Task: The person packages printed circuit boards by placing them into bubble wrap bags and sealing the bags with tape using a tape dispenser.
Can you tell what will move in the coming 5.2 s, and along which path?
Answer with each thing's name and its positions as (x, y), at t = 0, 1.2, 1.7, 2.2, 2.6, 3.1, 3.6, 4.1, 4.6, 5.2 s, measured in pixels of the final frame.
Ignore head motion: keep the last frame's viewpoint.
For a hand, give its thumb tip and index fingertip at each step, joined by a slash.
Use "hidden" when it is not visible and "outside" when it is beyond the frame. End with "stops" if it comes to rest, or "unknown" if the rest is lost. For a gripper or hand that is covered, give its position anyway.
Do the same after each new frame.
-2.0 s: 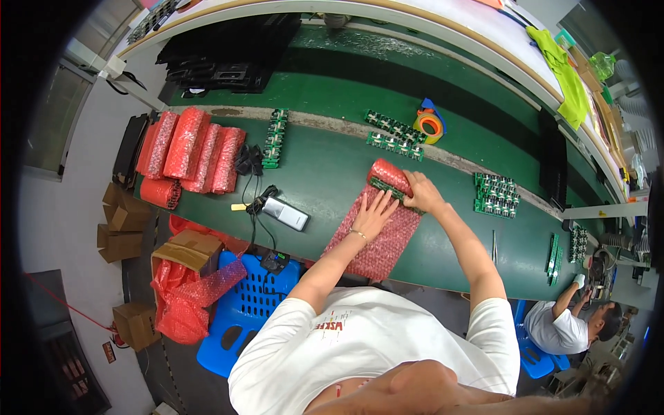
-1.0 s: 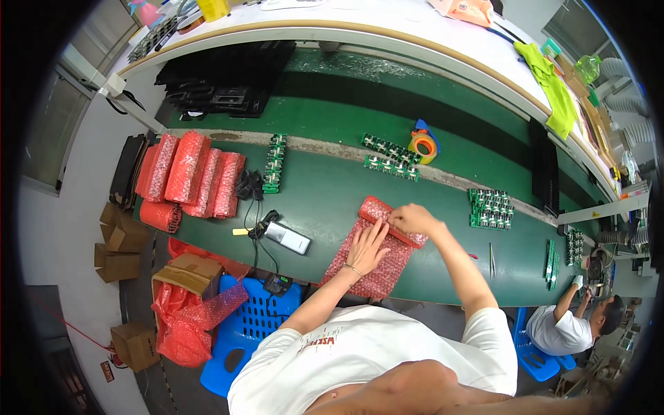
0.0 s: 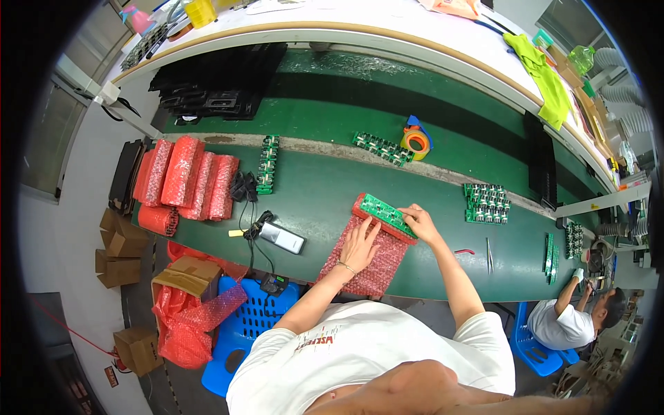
red bubble wrap bag: (375, 244) (378, 234) (375, 239) (376, 239) (376, 240) (374, 245) (376, 246) (377, 249) (380, 228) (378, 236)
green circuit board: (387, 215) (372, 211) hidden hidden hidden hidden hidden hidden hidden hidden
green circuit board: (381, 150) (381, 150) (381, 150) (376, 149) (380, 169) (386, 217) (387, 213) (389, 220) (374, 206) hidden
left hand: (379, 245)/(380, 221) (378, 240)/(379, 221) (385, 244)/(381, 218) (388, 246)/(382, 219) (388, 245)/(383, 218) (387, 238)/(385, 211) (389, 235)/(388, 211) (381, 241)/(382, 218) (378, 252)/(380, 230) (380, 244)/(377, 220)
right hand: (405, 218)/(398, 211) (390, 217)/(391, 194) (387, 235)/(386, 220) (387, 167)/(388, 153) (392, 187)/(392, 176) (410, 216)/(401, 210) (407, 215)/(399, 210) (388, 218)/(384, 205) (388, 216)/(388, 192) (383, 234)/(382, 227)

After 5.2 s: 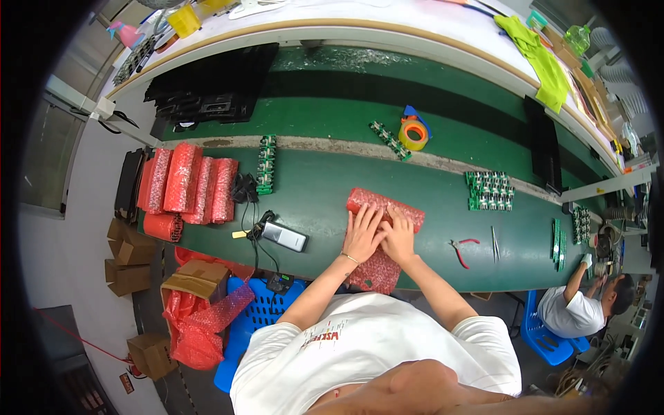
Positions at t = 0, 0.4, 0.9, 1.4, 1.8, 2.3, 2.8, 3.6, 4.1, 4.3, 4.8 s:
red bubble wrap bag: (381, 230) (380, 234) (378, 234) (376, 241) (388, 226) (385, 205) (382, 204) (385, 212) (374, 230) (375, 234) (383, 234)
green circuit board: (390, 140) (389, 137) (391, 193) (380, 208) (380, 206) hidden hidden hidden hidden hidden hidden
left hand: (382, 238)/(378, 214) (382, 234)/(381, 210) (362, 262)/(368, 238) (349, 275)/(358, 266) (377, 229)/(371, 224) (387, 179)/(381, 176) (363, 196)/(355, 195) (366, 188)/(359, 190) (356, 223)/(349, 221) (365, 223)/(357, 219) (369, 227)/(359, 225)
right hand: (385, 228)/(384, 220) (394, 157)/(397, 145) (420, 196)/(410, 186) (410, 213)/(401, 204) (409, 213)/(403, 204) (411, 212)/(409, 210) (409, 210)/(413, 211) (409, 208)/(411, 212) (396, 239)/(400, 240) (398, 235)/(402, 234) (421, 140)/(422, 134)

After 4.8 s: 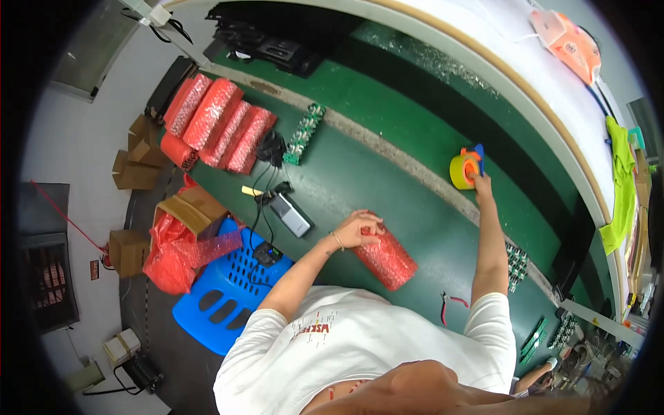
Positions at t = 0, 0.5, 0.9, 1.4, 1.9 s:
blue and orange tape dispenser: (468, 168) (399, 246) (401, 243) (421, 232) (458, 201)
left hand: (376, 242)/(367, 236) (378, 235)/(379, 227) (376, 248)/(388, 228) (376, 251)/(388, 230) (378, 252)/(390, 241)
right hand: (467, 177)/(471, 170) (420, 238)/(397, 238) (418, 238)/(398, 239) (441, 223)/(419, 227) (437, 219)/(430, 215)

